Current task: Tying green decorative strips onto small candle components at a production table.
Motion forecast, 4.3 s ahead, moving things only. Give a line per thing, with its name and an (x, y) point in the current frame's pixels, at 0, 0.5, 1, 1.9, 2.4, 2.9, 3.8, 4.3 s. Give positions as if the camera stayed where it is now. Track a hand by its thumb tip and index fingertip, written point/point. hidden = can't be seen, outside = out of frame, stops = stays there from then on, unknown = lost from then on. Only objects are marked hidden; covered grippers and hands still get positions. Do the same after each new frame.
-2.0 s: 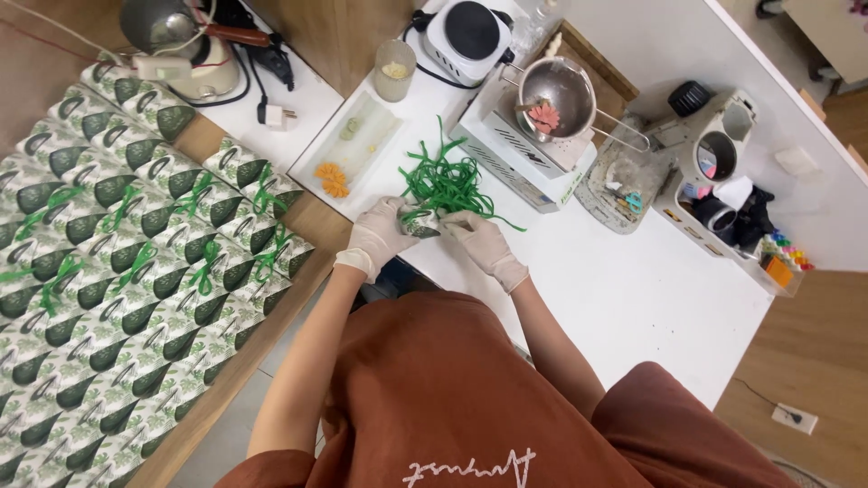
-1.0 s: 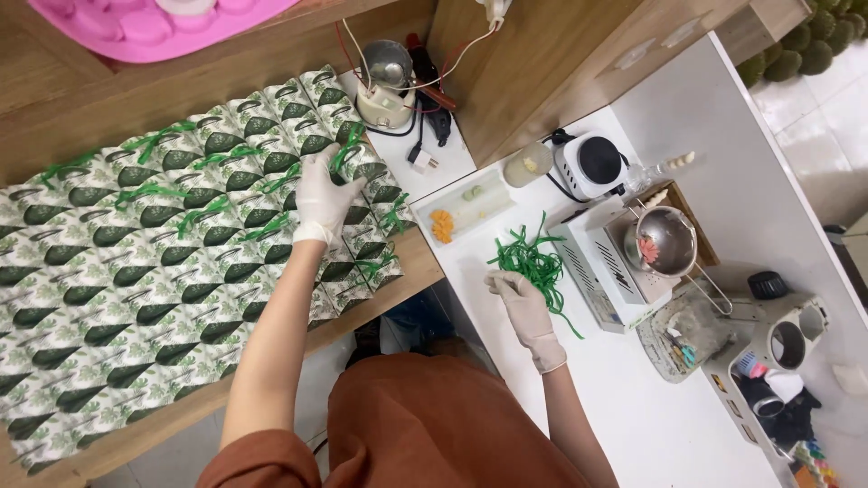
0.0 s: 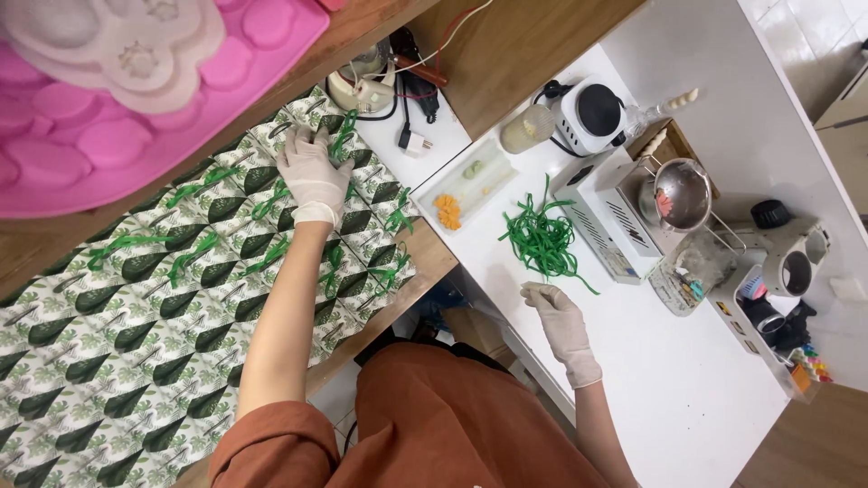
leaf-patterned pillow box: (280, 157) (280, 157) (286, 153) (497, 254) (516, 249) (523, 251) (526, 246) (516, 245)
green ribbon strip: hidden hidden hidden hidden (593, 283) (592, 281) (583, 286) (544, 260)
left hand: (353, 164)/(323, 129) (281, 151)/(262, 136) (278, 148)/(274, 144) (493, 251)/(482, 251) (509, 266)/(505, 249) (504, 295)/(502, 279) (514, 251)/(510, 238) (497, 254)/(495, 240)
right hand: (533, 295)/(526, 288) (549, 292)/(542, 285) (534, 292)/(526, 286) (575, 291)/(565, 285) (605, 295)/(602, 289) (601, 288)/(600, 288) (579, 283)/(570, 285) (546, 265)/(541, 256)

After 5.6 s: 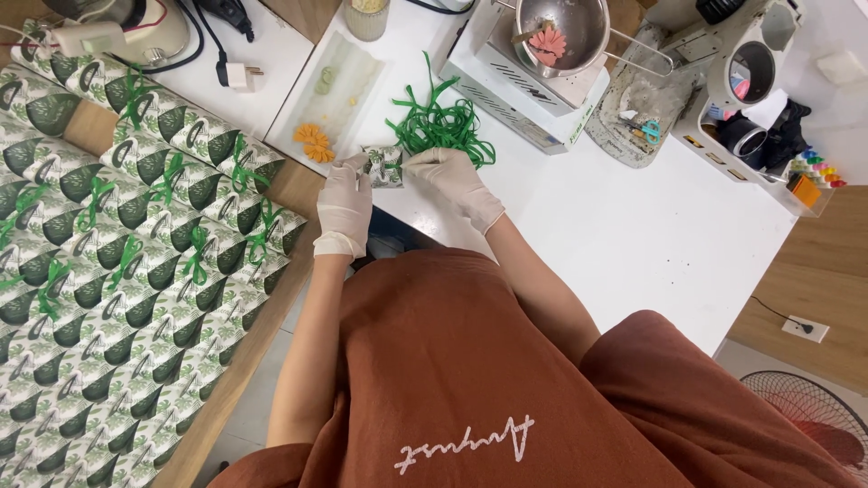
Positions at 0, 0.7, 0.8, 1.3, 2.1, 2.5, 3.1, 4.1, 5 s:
leaf-patterned pillow box: (382, 167) (386, 168) (386, 168) (393, 171) (399, 181) stops
green ribbon strip: (400, 165) (384, 174) (382, 173) (393, 174) (384, 165) (391, 166) (400, 164) (389, 188) (411, 181)
left hand: (365, 175)/(363, 159) (380, 178)/(371, 164) (383, 178)/(369, 155) (384, 171)/(376, 175) (338, 142)/(349, 151) (357, 141)/(365, 149) (385, 157)/(383, 149) (398, 200)/(387, 175) (405, 195)/(417, 172)
right hand: (411, 169)/(407, 166) (396, 173)/(390, 170) (397, 173)/(392, 170) (407, 177)/(402, 175) (451, 181)/(445, 177) (447, 166)/(441, 163) (436, 157)/(431, 149) (407, 192)/(404, 190) (433, 155)/(423, 153)

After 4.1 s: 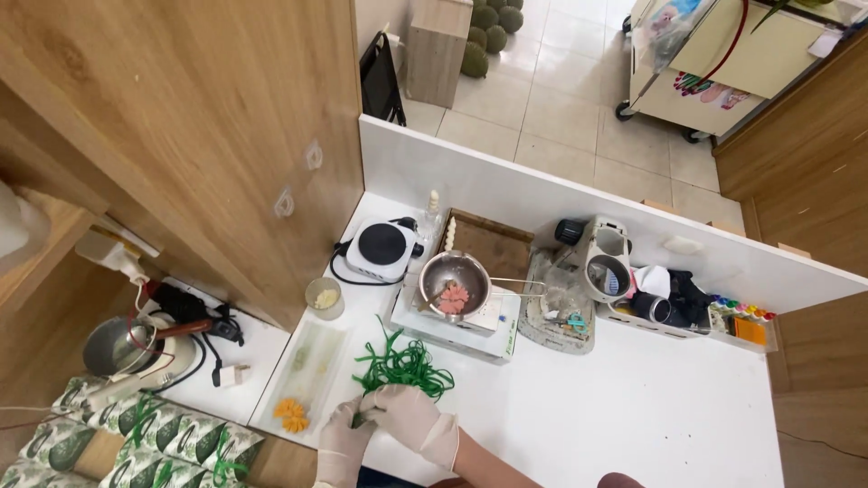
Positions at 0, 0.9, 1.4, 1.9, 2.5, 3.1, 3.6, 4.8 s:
leaf-patterned pillow box: (363, 406) (363, 406) (363, 406) (351, 385) (365, 405) (350, 414) (344, 426) (349, 416)
green ribbon strip: (359, 413) (370, 404) (368, 388) (369, 391) (369, 394) (341, 404) (340, 416) (349, 409)
left hand: (375, 421)/(362, 401) (370, 417)/(376, 393) (359, 394)/(364, 389) (357, 398)/(364, 393) (362, 412)/(371, 408) (354, 427)/(354, 415) (363, 457)/(353, 420) (368, 470)/(369, 459)
right hand: (368, 415)/(366, 414) (380, 377)/(376, 377) (359, 377)/(356, 377) (376, 389)/(374, 389) (379, 382)/(382, 397) (350, 400)/(349, 404) (330, 390)/(332, 390) (336, 368)/(338, 370)

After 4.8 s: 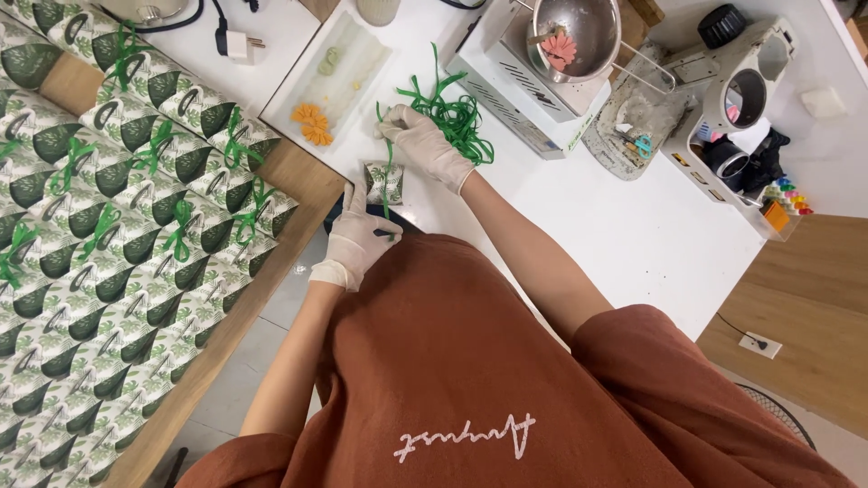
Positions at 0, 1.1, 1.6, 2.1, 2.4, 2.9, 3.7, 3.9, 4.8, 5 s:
leaf-patterned pillow box: (384, 183) (402, 161) (393, 160) (400, 178) (400, 177) (401, 175) (405, 181) (406, 183) (408, 194) (408, 194)
green ribbon strip: (388, 176) (403, 159) (393, 163) (399, 174) (402, 164) (403, 156) (409, 168) (409, 170) (408, 165) (403, 170)
left hand: (395, 240)/(397, 231) (408, 180)/(388, 156) (383, 173)/(377, 162) (385, 182)/(383, 184) (389, 155)/(393, 156) (400, 156)/(401, 150) (403, 168)/(403, 160) (408, 173)/(406, 164) (410, 182)/(407, 181) (402, 178)/(404, 174)
right hand: (383, 127)/(383, 130) (418, 165)/(417, 132) (410, 173)/(418, 172) (418, 177)/(416, 160) (418, 169)/(414, 161) (417, 159)/(412, 153) (414, 157)/(413, 156) (412, 161)/(412, 158) (422, 144)/(410, 135) (411, 173)/(403, 167)

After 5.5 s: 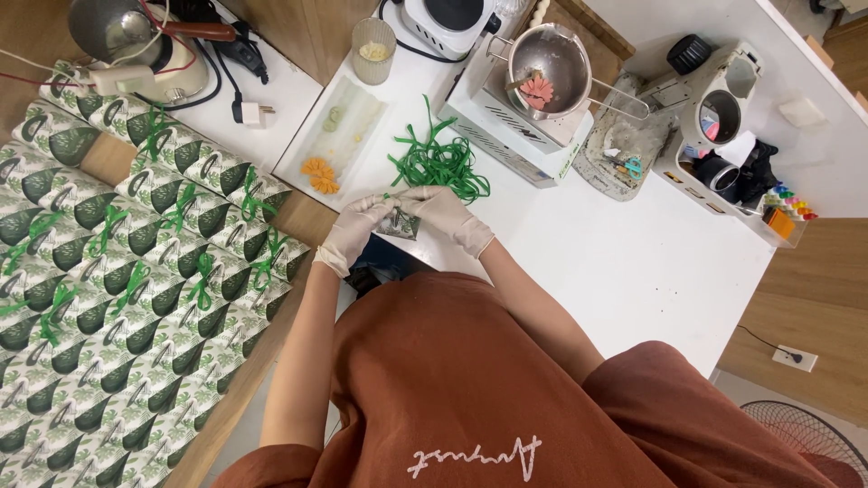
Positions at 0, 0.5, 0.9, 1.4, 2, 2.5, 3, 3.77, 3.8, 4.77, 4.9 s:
leaf-patterned pillow box: (399, 222) (399, 222) (410, 211) (415, 216) (416, 215) (409, 200) (421, 196) (416, 231) (416, 231) (404, 209) (404, 209)
green ribbon strip: (391, 199) (394, 201) (402, 203) (412, 207) (413, 194) (415, 197) (417, 192) (412, 206) (414, 207) (405, 204) (405, 203)
left hand: (390, 206)/(397, 204) (390, 202)/(395, 201) (395, 197)/(398, 198) (402, 201)/(407, 200) (413, 204)/(409, 201) (407, 201)/(404, 196) (415, 198)/(412, 183) (411, 203)/(409, 193) (411, 202)/(409, 192) (395, 213)/(392, 208) (390, 217)/(384, 212)
right hand: (402, 204)/(396, 201) (401, 201)/(400, 200) (407, 197)/(406, 194) (414, 201)/(410, 198) (419, 199)/(418, 199) (422, 196)/(425, 196) (419, 198)/(417, 160) (413, 215)/(416, 207) (414, 213)/(417, 206) (418, 199)/(419, 199) (423, 199)/(424, 199)

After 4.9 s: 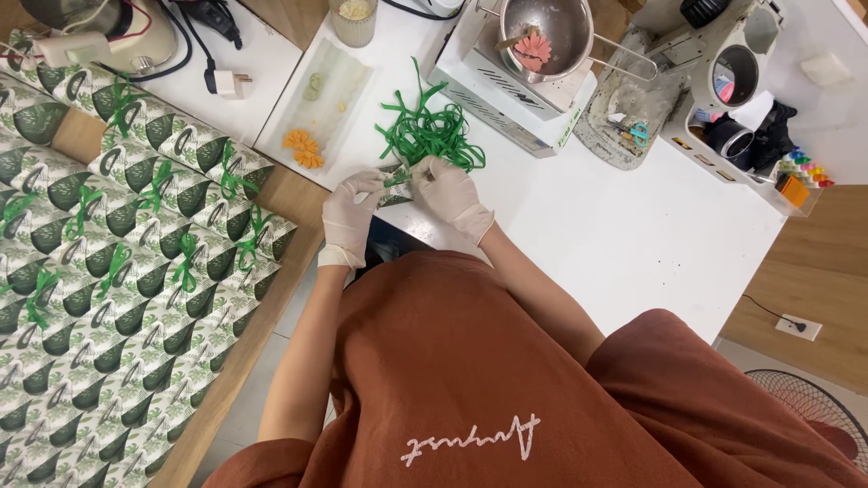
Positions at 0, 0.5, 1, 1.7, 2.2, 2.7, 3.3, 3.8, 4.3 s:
leaf-patterned pillow box: (395, 186) (387, 188) (387, 188) (387, 188) (380, 204) (379, 210) (257, 247) outside (11, 142)
green ribbon strip: (396, 179) (392, 185) (392, 185) (392, 185) (383, 202) (379, 207) (249, 248) outside outside
left hand: (382, 194)/(375, 189) (403, 195)/(385, 189) (518, 236)/(489, 218) (536, 269)/(524, 275) (479, 276)/(463, 269) (418, 289)/(401, 268) (299, 250)/(251, 211) (52, 152)/outside (67, 151)/(0, 133)
right hand: (416, 174)/(418, 175) (459, 122)/(435, 110) (516, 83)/(454, 50) (541, 76)/(460, 61) (398, 203)/(396, 172) (395, 200)/(400, 189) (364, 238)/(352, 204) (373, 213)/(364, 189) (365, 214)/(357, 190)

